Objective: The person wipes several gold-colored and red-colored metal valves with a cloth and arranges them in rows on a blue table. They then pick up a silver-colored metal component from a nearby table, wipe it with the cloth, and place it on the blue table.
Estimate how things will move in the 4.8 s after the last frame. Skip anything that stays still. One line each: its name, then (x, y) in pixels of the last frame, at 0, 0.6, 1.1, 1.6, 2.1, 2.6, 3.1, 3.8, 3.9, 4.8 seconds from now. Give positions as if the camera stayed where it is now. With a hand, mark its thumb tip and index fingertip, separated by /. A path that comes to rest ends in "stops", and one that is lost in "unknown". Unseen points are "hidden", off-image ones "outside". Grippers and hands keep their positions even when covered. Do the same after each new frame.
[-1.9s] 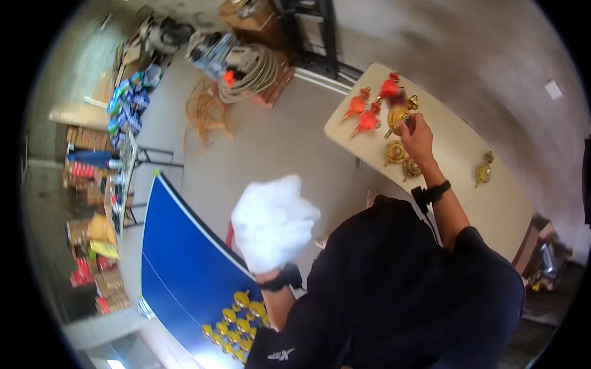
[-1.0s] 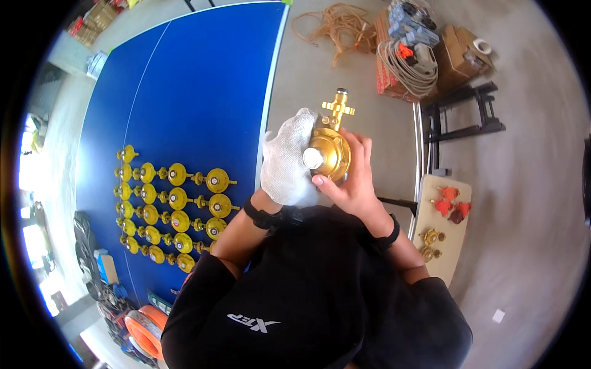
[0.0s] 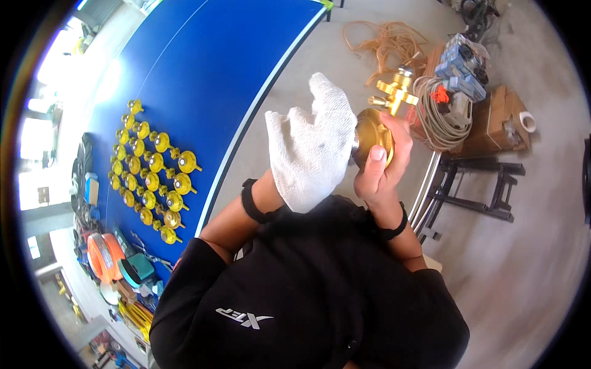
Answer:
white cloth glove: (310, 148) (326, 148) (309, 120) (284, 135) (233, 163) (175, 194) (161, 197) (162, 191) (155, 197) (153, 206)
gold metal valve: (373, 135) (394, 116) (377, 116) (342, 121) (237, 144) (167, 173) (144, 179) (161, 155) (170, 131) (149, 120)
left hand: (338, 141)/(336, 106) (357, 147)/(351, 112) (346, 128)/(346, 98) (315, 138)/(316, 105) (256, 163)/(250, 132) (201, 203)/(175, 155) (178, 196)/(162, 179) (169, 181)/(164, 165) (162, 188)/(157, 174) (170, 194)/(158, 188)
right hand: (380, 143)/(383, 112) (387, 128)/(402, 94) (378, 111)/(377, 89) (327, 134)/(333, 96) (238, 158)/(245, 115) (196, 159)/(203, 135) (176, 192)/(167, 179) (178, 154)/(179, 142) (180, 133)/(182, 124) (151, 124)/(150, 117)

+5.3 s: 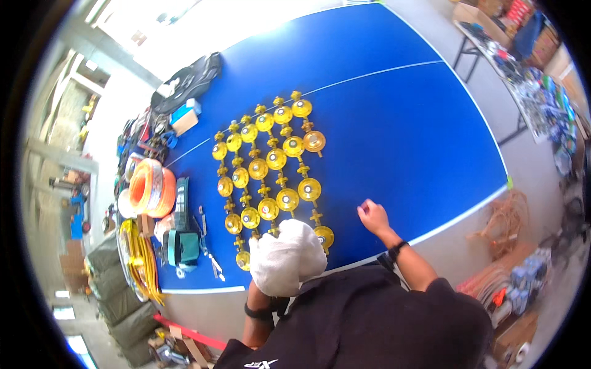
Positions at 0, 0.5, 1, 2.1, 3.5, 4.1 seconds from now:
white cloth glove: (286, 258) (331, 260) (363, 305) outside outside outside
left hand: (303, 267)/(297, 244) (328, 267)/(340, 246) (345, 312)/(369, 303) (286, 368)/outside outside outside
right hand: (358, 208)/(362, 206) (367, 321)/(364, 323) (310, 324)/(309, 324) outside outside outside

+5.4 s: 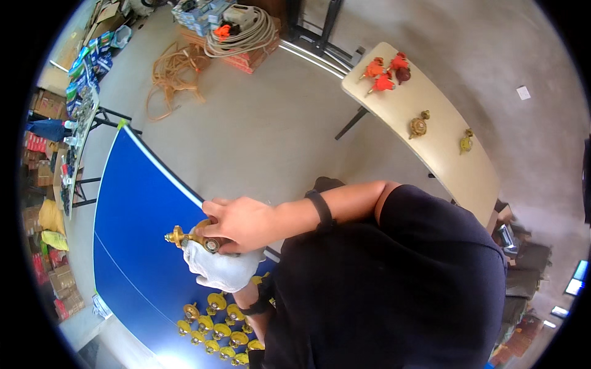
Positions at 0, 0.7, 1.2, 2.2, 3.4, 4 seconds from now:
white cloth glove: (222, 267) (204, 304) (236, 287) (231, 325) (264, 184) (407, 170)
gold metal valve: (205, 238) (178, 266) (202, 282) (203, 289) stops
left hand: (242, 247)/(209, 227) (209, 274)/(185, 296) (225, 264)/(237, 297) (230, 306)/(230, 325) (299, 199)/(275, 177) (417, 174)/(406, 151)
right hand: (226, 250)/(201, 235) (189, 263)/(177, 251) (210, 281)/(199, 277) (209, 274)/(195, 272) (385, 168)/(385, 176) (457, 145)/(459, 142)

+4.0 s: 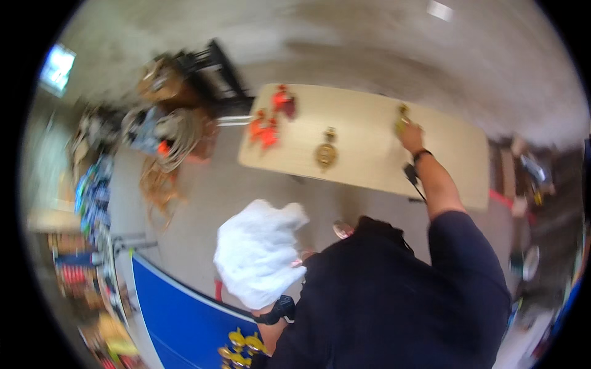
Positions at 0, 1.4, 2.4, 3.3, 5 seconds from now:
white cloth glove: (260, 253) (209, 299) (250, 265) (221, 321) (209, 342)
yellow and silver valve: (404, 125) (173, 294) (205, 265) (188, 337) (213, 340)
left hand: (274, 250)/(256, 234) (224, 279)/(194, 266) (239, 255)/(234, 257) (203, 311)/(200, 308) (202, 341)/(209, 342)
right hand: (404, 132)/(406, 127) (208, 295)/(192, 285) (213, 249)/(201, 228) (185, 315)/(187, 311) (234, 320)/(229, 324)

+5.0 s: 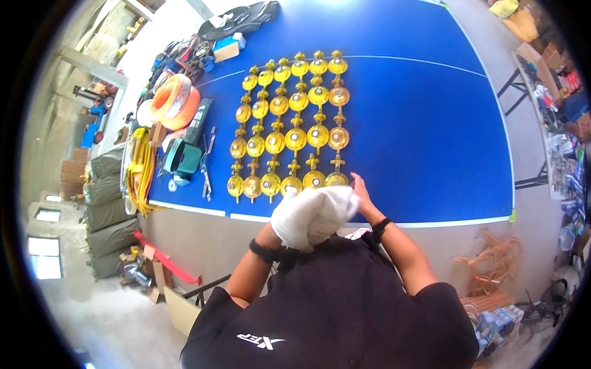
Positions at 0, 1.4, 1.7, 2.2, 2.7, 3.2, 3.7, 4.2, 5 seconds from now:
white cloth glove: (312, 216) (304, 338) (284, 339) (268, 335) outside (266, 360) outside (259, 363) outside
red metal valve: outside outside outside (297, 361) outside outside outside outside outside
left hand: (319, 218)/(322, 201) (283, 325)/(299, 339) (264, 329)/(283, 344) (252, 329)/(272, 341) outside (257, 367)/outside outside (256, 365)/outside outside
right hand: (335, 195)/(349, 176) (271, 309)/(271, 309) (300, 363)/(295, 367) (297, 359)/(293, 358) outside (246, 362)/outside outside outside outside

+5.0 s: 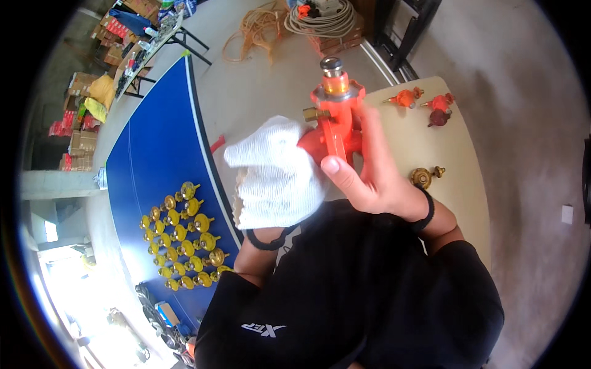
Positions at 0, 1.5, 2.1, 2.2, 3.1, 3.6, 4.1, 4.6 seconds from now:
white cloth glove: (275, 173) (315, 151) (230, 176) (219, 179) (174, 230) (154, 226) (153, 210) (159, 214)
red metal valve: (334, 134) (403, 157) (199, 175) (185, 177) (135, 220) (150, 177) (147, 183) (142, 201)
left hand: (321, 173)/(303, 130) (345, 164)/(352, 121) (246, 161)/(236, 164) (233, 165)/(225, 168) (173, 211)/(163, 213) (148, 216)/(148, 221) (150, 205)/(149, 207) (155, 205)/(156, 212)
right hand: (325, 160)/(334, 101) (390, 157)/(348, 173) (286, 190)/(265, 155) (271, 179)/(246, 154) (178, 198)/(165, 196) (168, 168)/(169, 169) (158, 182)/(159, 184) (149, 203)/(150, 203)

